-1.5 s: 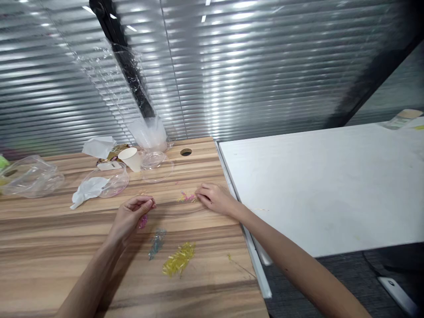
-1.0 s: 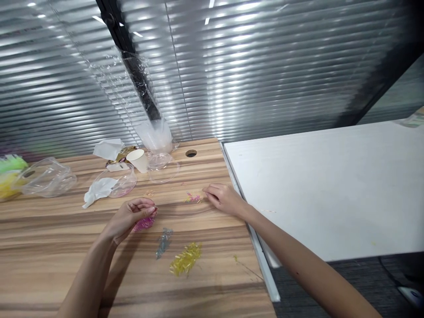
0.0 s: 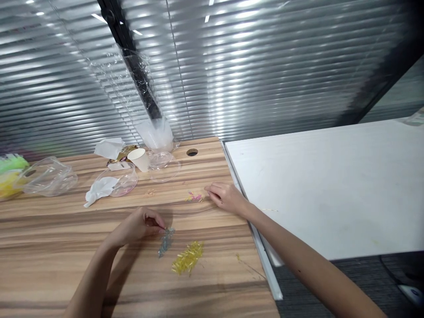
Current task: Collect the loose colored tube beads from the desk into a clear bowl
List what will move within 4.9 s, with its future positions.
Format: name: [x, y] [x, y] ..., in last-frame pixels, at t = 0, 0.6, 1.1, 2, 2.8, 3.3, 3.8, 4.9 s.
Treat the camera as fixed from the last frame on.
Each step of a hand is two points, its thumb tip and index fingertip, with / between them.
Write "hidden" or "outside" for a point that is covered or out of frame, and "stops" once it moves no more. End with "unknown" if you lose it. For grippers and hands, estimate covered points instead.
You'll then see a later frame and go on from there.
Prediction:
clear plastic bowl: [123, 183] [123, 183] [123, 183] [123, 183] [123, 183] [123, 183] [116, 182] [53, 245]
left hand: [165, 231]/[166, 232] [186, 191]/[190, 190] [186, 190]/[187, 193] [188, 201]/[191, 201] [177, 212]/[179, 215] [130, 173]/[122, 160] [117, 180]/[122, 175] [65, 281]/[92, 259]

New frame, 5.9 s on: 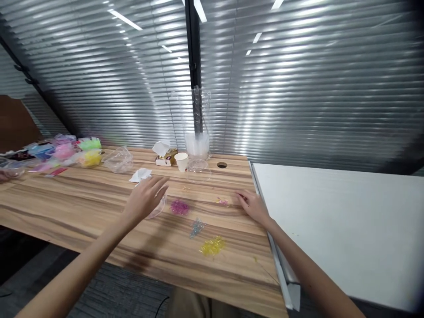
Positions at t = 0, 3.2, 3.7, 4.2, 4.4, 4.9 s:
clear plastic bowl: [197, 164] hidden [159, 315] stops
grey-blue tube beads: [196, 229] [196, 229] hidden hidden hidden [155, 303]
right hand: [240, 196]/[234, 194] [192, 204]/[190, 211] unknown

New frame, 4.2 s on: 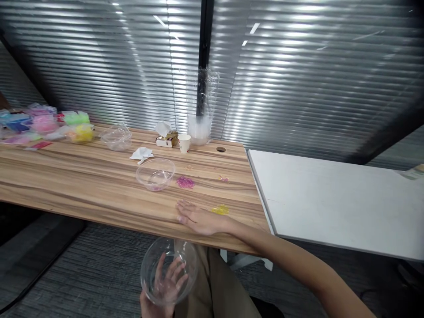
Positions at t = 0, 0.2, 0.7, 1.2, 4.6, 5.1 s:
small clear plastic bowl: [117, 140] [117, 140] [117, 140] [117, 140] [117, 140] [143, 136]
wide clear plastic bowl: [115, 137] [115, 137] [115, 137] [115, 137] [115, 137] [139, 132]
left hand: [159, 284]/[167, 252] [158, 279]/[165, 251] [145, 276]/[163, 253] [158, 275]/[160, 253] [126, 138]/[104, 124] unknown
right hand: [181, 222]/[175, 210] [172, 231]/[166, 217] [175, 255]/[163, 235] [182, 222]/[191, 202] unknown

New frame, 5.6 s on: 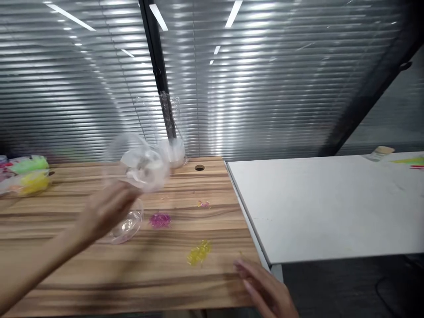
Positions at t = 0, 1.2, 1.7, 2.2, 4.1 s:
magenta tube beads: [160, 220] [160, 220] [160, 220] hidden [134, 239]
small clear plastic bowl: [144, 168] [185, 175] stops
wide clear plastic bowl: [132, 162] [286, 208] [286, 202] stops
left hand: [134, 196]/[138, 195] [188, 179]/[190, 181] [176, 199]/[176, 201] [173, 210]/[177, 213] unknown

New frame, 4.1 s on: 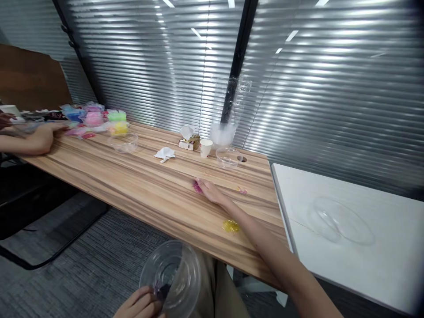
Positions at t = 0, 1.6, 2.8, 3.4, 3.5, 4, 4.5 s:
clear plastic bowl: hidden [151, 257] hidden [205, 173] stops
magenta tube beads: [197, 186] hidden hidden [210, 175] stops

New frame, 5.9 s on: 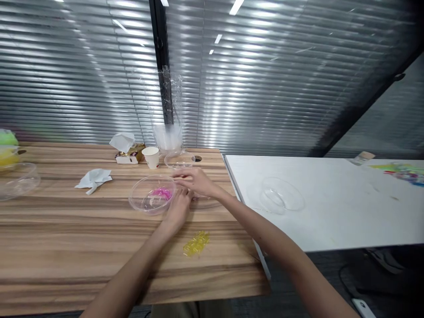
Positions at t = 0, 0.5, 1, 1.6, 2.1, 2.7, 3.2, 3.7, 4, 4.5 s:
clear plastic bowl: [152, 193] [152, 193] [152, 193] [152, 193] [152, 193] [152, 193] [152, 193] [154, 193] [162, 213] [142, 239]
magenta tube beads: [162, 193] [162, 193] [162, 193] [162, 193] [162, 193] [162, 193] [162, 193] [160, 193] [171, 210] [158, 232]
left hand: [186, 200]/[195, 193] [191, 197]/[196, 200] [192, 200]/[196, 202] [191, 202]/[194, 204] [192, 198]/[197, 202] [194, 201]/[201, 204] [173, 181]/[176, 185] [162, 205]/[164, 203] [167, 234]/[177, 229] [134, 287]/[149, 267]
right hand: [176, 182]/[171, 179] [198, 197]/[197, 199] [201, 196]/[198, 201] [204, 197]/[201, 199] [205, 196]/[202, 199] [206, 196]/[202, 199] [205, 194]/[203, 197] [207, 186]/[205, 190] [184, 199]/[182, 203] [188, 197]/[186, 203]

